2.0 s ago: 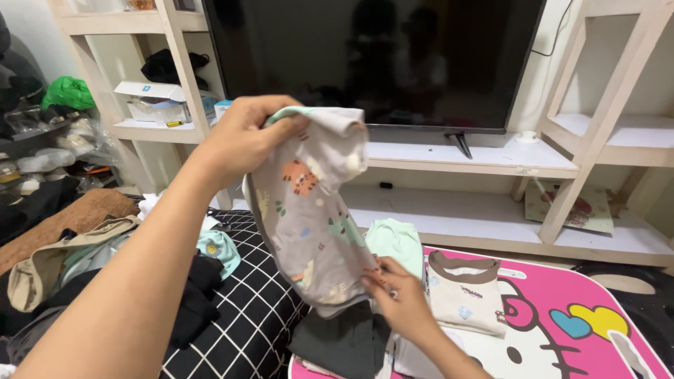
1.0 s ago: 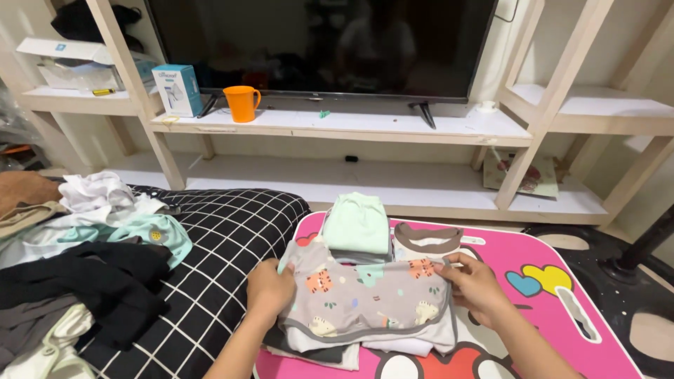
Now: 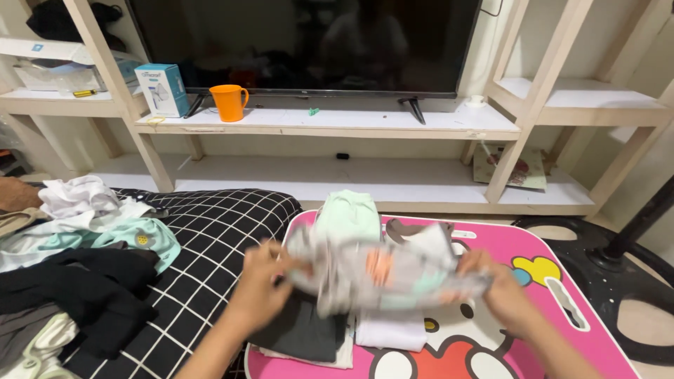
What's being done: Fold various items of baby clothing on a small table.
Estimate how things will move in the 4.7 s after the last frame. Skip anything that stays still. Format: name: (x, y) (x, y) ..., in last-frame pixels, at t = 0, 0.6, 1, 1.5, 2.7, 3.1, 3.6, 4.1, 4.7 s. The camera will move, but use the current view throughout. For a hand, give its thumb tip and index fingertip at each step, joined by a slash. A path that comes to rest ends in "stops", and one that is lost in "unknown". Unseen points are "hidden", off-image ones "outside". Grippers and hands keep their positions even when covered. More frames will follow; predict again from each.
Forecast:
gray animal-print baby shirt: (379, 274) (368, 315) (365, 315) (374, 303) (367, 314) (367, 316) (367, 314) stops
left hand: (288, 287)/(305, 273) (290, 340)/(310, 327) (297, 278)/(306, 266) (297, 264)/(290, 267) (280, 357)/(310, 335) (280, 355)/(298, 343) (280, 351)/(284, 338) (282, 335)/(290, 329) (286, 324)/(288, 326)
right hand: (466, 291)/(462, 276) (458, 297)/(451, 295) (457, 315)/(457, 310) (455, 261)/(441, 262) (353, 369)/(350, 352) outside (339, 364)/(327, 366) (342, 364)/(345, 359) (331, 354)/(330, 343)

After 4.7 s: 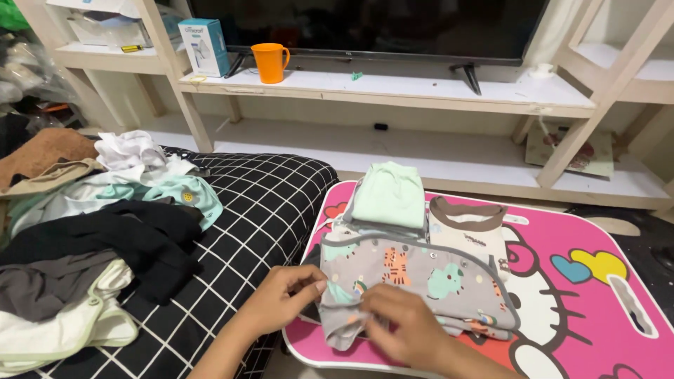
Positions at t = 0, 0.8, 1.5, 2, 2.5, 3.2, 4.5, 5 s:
gray animal-print baby shirt: (411, 284) (409, 277) (418, 280) (437, 279) (508, 217) (477, 262) (472, 237) (475, 226)
left hand: (323, 288)/(324, 290) (332, 263)/(324, 274) (327, 248)/(318, 265) (372, 223)/(349, 212) (501, 231)/(497, 204) (437, 326)/(472, 293) (436, 250)/(427, 253) (442, 249)/(436, 249)
right hand: (368, 323)/(367, 311) (379, 269)/(373, 265) (370, 267)/(373, 259) (374, 260)/(375, 247) (558, 146)/(550, 146) (509, 310)/(491, 298) (493, 222)/(503, 232) (501, 212)/(491, 220)

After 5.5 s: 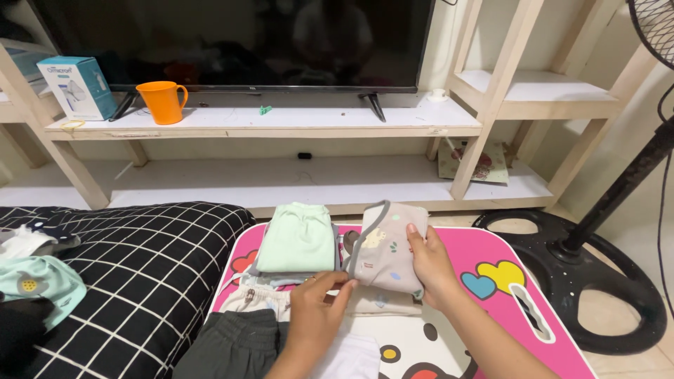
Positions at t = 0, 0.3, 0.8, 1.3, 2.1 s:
gray animal-print baby shirt: (390, 248) (385, 250) (375, 262) (390, 264) (390, 264)
white folded baby garment: (353, 358) (353, 358) (353, 358) (343, 347) (351, 343)
left hand: (353, 284)/(349, 278) (339, 299)/(339, 294) (332, 312)/(361, 294) outside (336, 361)/(322, 341)
right hand: (410, 226)/(404, 230) (407, 228)/(402, 228) (385, 273)/(397, 245) outside (371, 360)/(379, 341)

